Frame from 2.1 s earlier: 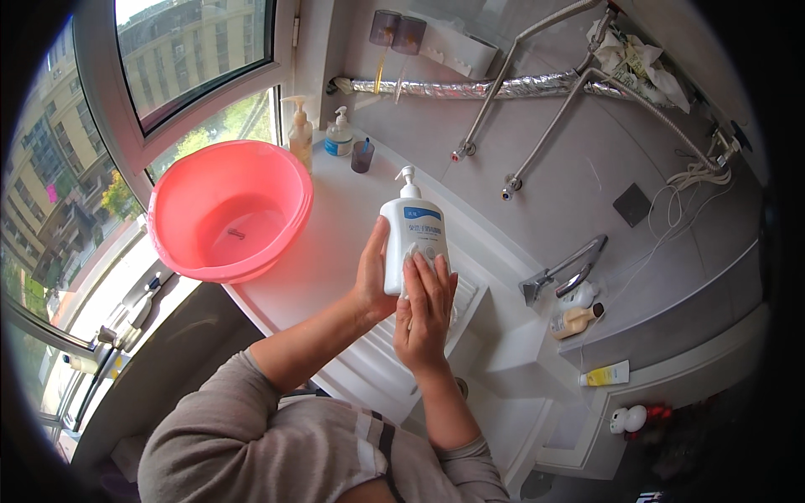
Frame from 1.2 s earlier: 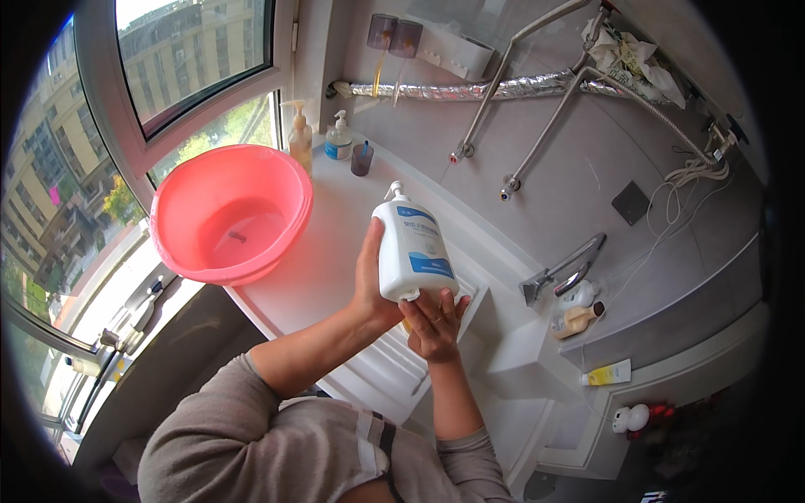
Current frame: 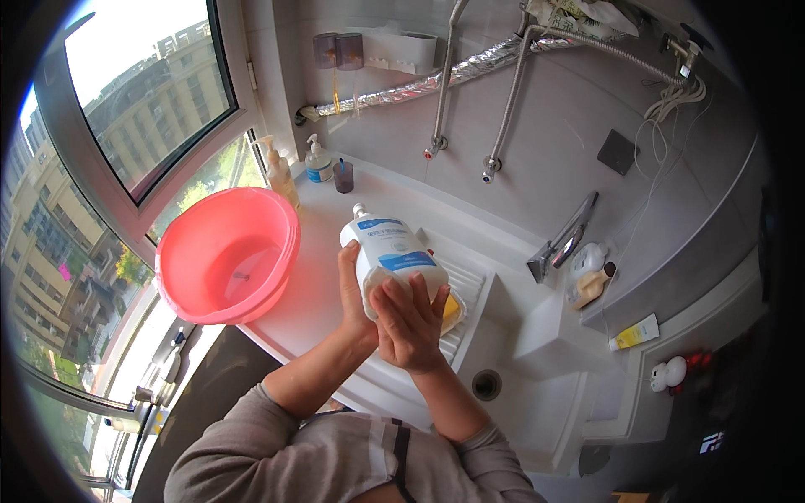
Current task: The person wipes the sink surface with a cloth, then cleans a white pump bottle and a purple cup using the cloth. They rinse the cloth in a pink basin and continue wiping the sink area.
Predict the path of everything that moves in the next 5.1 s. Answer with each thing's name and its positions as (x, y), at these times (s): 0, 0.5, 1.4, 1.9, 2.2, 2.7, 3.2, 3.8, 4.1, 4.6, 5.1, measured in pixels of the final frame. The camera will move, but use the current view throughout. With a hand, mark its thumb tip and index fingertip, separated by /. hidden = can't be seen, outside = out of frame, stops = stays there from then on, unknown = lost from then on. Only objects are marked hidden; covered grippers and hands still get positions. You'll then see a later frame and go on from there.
white pump bottle with blue label: (392, 258) (396, 262) (395, 290) (404, 289) (422, 257) (401, 289) (406, 304) (428, 297) (423, 294) (408, 283) (413, 253)
small white cloth: (380, 284) (441, 297) (395, 291) (430, 268) (376, 276) (413, 279) (441, 269) (439, 241) hidden hidden hidden
left hand: (348, 241)/(407, 239) (350, 249)/(407, 240) (380, 284)/(387, 247) (415, 312)/(385, 250) (427, 322)/(417, 267) (419, 321)/(390, 255) (401, 317)/(395, 255) (413, 311)/(415, 276) (417, 333)/(422, 292) (370, 294)/(396, 273) (375, 264)/(384, 250)
right hand: (383, 317)/(375, 289) (456, 311)/(446, 268) (423, 306)/(398, 281) (435, 277)/(436, 256) (388, 293)/(381, 276) (418, 292)/(420, 278) (456, 282)/(441, 260) (447, 237)/(437, 246) (439, 246)/(431, 246) (454, 262)/(404, 263) (434, 290)/(419, 283)

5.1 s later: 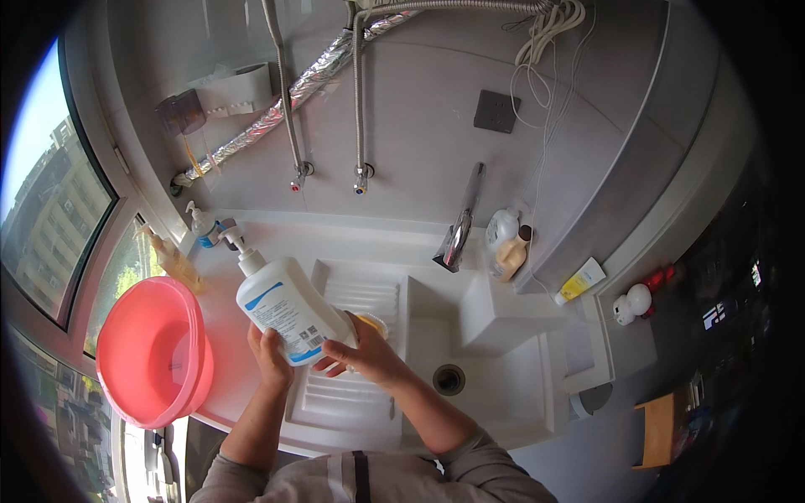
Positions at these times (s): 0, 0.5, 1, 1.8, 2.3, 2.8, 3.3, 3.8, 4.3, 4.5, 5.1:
white pump bottle with blue label: (289, 308) (363, 241) (435, 204) (445, 213) stops
small white cloth: hidden hidden hidden (424, 253) (404, 267) (389, 279) (335, 305) (353, 344) (382, 347) (450, 275) (459, 307)
translucent purple cup: (228, 230) (228, 230) (228, 230) (228, 230) (228, 230) (255, 238) (330, 286) (317, 311) (311, 311) stops
blue toothbrush with yellow head: (217, 228) (217, 228) (217, 228) (217, 228) (217, 228) (239, 233) (298, 285) (299, 318) (325, 300) (390, 303) (439, 320)
left hand: (266, 326)/(275, 305) (374, 260)/(361, 244) (427, 231)/(427, 203) (415, 235)/(416, 231) (249, 244)/(222, 247) (272, 244)/(250, 240) (341, 302)/(321, 280) (330, 326)/(299, 299) (342, 302)/(350, 312) (390, 298)/(391, 322) (427, 301)/(431, 299)
right hand: (325, 337)/(318, 327) (363, 291)/(387, 265) (404, 246)/(430, 234) (420, 253)/(438, 239) (400, 275)/(402, 265) (383, 282)/(387, 276) (323, 302)/(328, 296) (346, 341)/(346, 332) (390, 346)/(373, 321) (451, 273)/(456, 248) (448, 299)/(450, 299)

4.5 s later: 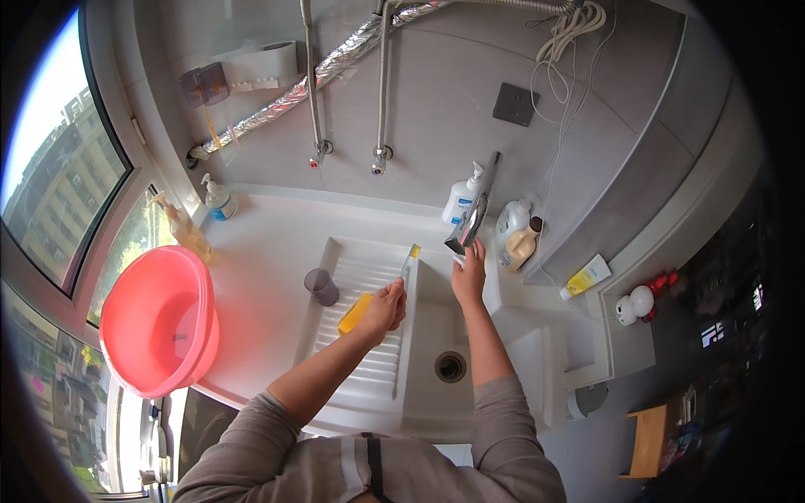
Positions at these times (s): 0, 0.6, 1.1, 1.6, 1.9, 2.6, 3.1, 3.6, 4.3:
small white cloth: (459, 260) (465, 293) hidden hidden hidden (448, 310) (444, 338) hidden hidden
blue toothbrush with yellow head: (405, 277) (434, 304) (430, 311) (433, 310) (437, 317) (427, 311) (436, 316) (438, 276) (436, 246)
left hand: (400, 278)/(399, 302) (434, 285)/(438, 284) (428, 287)/(433, 292) (433, 288)/(437, 292) (437, 293)/(441, 298) (423, 277)/(431, 294) (422, 270)/(429, 286) (437, 288)/(445, 291) (436, 262)/(443, 271)
right hand: (460, 258)/(467, 234) (455, 284)/(457, 284) (442, 241)/(443, 242) (445, 249)/(447, 241) (446, 249)/(447, 246) (440, 305)/(437, 311) (440, 335)/(444, 332) (442, 292)/(437, 294) (437, 291)/(432, 297)

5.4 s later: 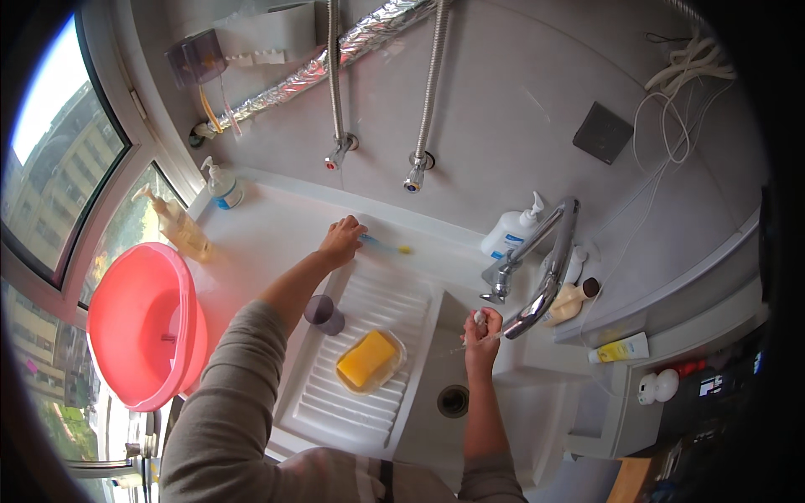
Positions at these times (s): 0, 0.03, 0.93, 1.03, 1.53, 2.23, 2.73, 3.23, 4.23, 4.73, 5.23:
small white cloth: (479, 318) (483, 317) hidden hidden hidden (466, 347) (481, 356) (496, 365) (495, 346) (496, 335) (495, 338)
translucent purple cup: (324, 314) (324, 314) (389, 325) (413, 335) (455, 349) (450, 361) (464, 366) (466, 366) (478, 361) (482, 358) (476, 364)
left hand: (360, 243)/(365, 235) (359, 242)/(364, 234) (392, 320)/(389, 297) (411, 320)/(416, 307) (451, 311)/(473, 323) (440, 319)/(468, 347) (478, 385)/(471, 353) (471, 386)/(472, 355) (482, 375)/(478, 340) (479, 379)/(481, 337) (469, 381)/(479, 341)
right hand: (470, 318)/(478, 309) (475, 315)/(484, 307) (492, 288)/(495, 283) (487, 295)/(489, 287) (480, 306)/(478, 307) (474, 351)/(468, 331) (476, 364)/(480, 356) (498, 375)/(492, 356) (490, 351)/(488, 354) (497, 339)/(494, 345) (494, 340)/(489, 347)

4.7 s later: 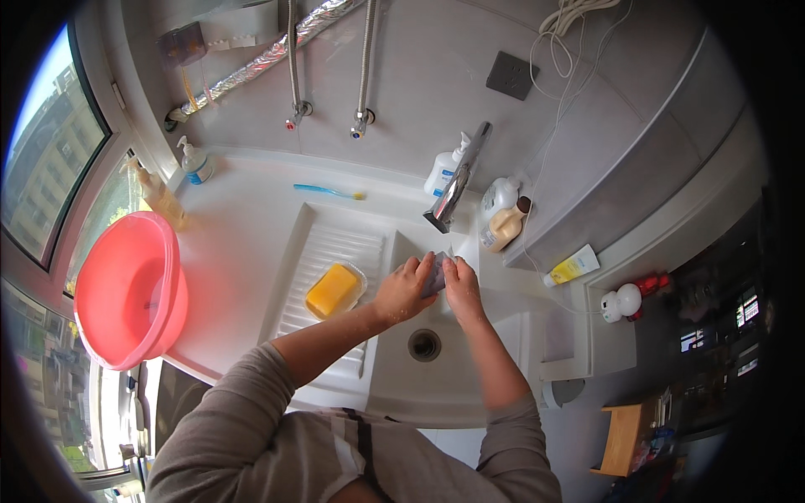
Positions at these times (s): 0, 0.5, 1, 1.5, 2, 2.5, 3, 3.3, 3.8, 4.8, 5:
small white cloth: (447, 257) (446, 260) (446, 264) (449, 271) (430, 294) (419, 301) (444, 296) (430, 273) (430, 275) (428, 278) (436, 271)
translucent purple cup: (435, 275) (431, 281) (431, 284) (431, 286) (414, 268) (410, 273) (405, 269) (409, 276) (411, 288) (413, 294) (417, 283)
left hand: (437, 298)/(431, 256) (428, 302)/(430, 259) (430, 299)/(434, 261) (431, 306)/(432, 265) (401, 256)/(409, 241) (399, 249)/(417, 252) (391, 243)/(399, 248) (395, 248)/(404, 254) (409, 269)/(405, 262) (416, 265)/(415, 282) (410, 255)/(410, 267)
right hand: (446, 258)/(447, 269) (445, 261)/(443, 271) (447, 261)/(439, 273) (450, 266)/(440, 278) (426, 301)/(423, 286) (427, 294)/(421, 282) (450, 300)/(443, 290) (433, 281)/(438, 263) (415, 291)/(408, 293) (434, 283)/(433, 271) (434, 275)/(433, 269)

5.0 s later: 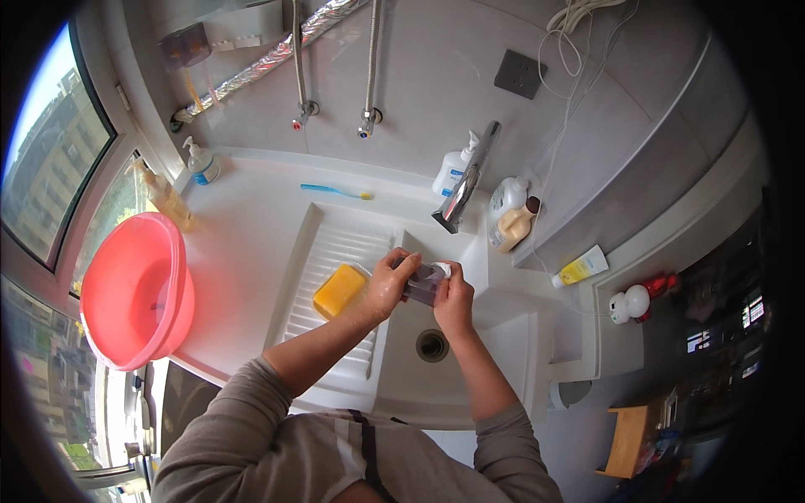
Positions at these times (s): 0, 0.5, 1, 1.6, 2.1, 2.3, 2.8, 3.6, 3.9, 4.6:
small white cloth: (443, 270) (449, 270) (454, 269) (439, 270) (426, 270) (429, 267) hidden hidden (460, 253) (458, 264)
translucent purple cup: (424, 283) (407, 272) (406, 258) (431, 285) (424, 291) (415, 281) (320, 231) (412, 257) (416, 276) (409, 286)
blue toothbrush with yellow head: (336, 190) (336, 190) (336, 190) (336, 190) (336, 190) (336, 190) (326, 189) (441, 205) (486, 231) (438, 258)
left hand: (417, 255)/(417, 266) (409, 294)/(401, 249) (409, 274)/(404, 234) (437, 305)/(433, 267) (432, 309)/(427, 259) (424, 296)/(413, 248) (311, 224)/(312, 228) (393, 248)/(417, 264) (398, 264)/(420, 279) (392, 276)/(410, 291)
right hand: (441, 275)/(440, 269) (422, 262)/(416, 271) (450, 271)/(448, 259) (435, 268)/(424, 250) (432, 255)/(417, 252) (431, 250)/(416, 253) (350, 207)/(345, 192) (442, 229)/(446, 220) (464, 234)/(459, 239) (425, 271)/(423, 276)

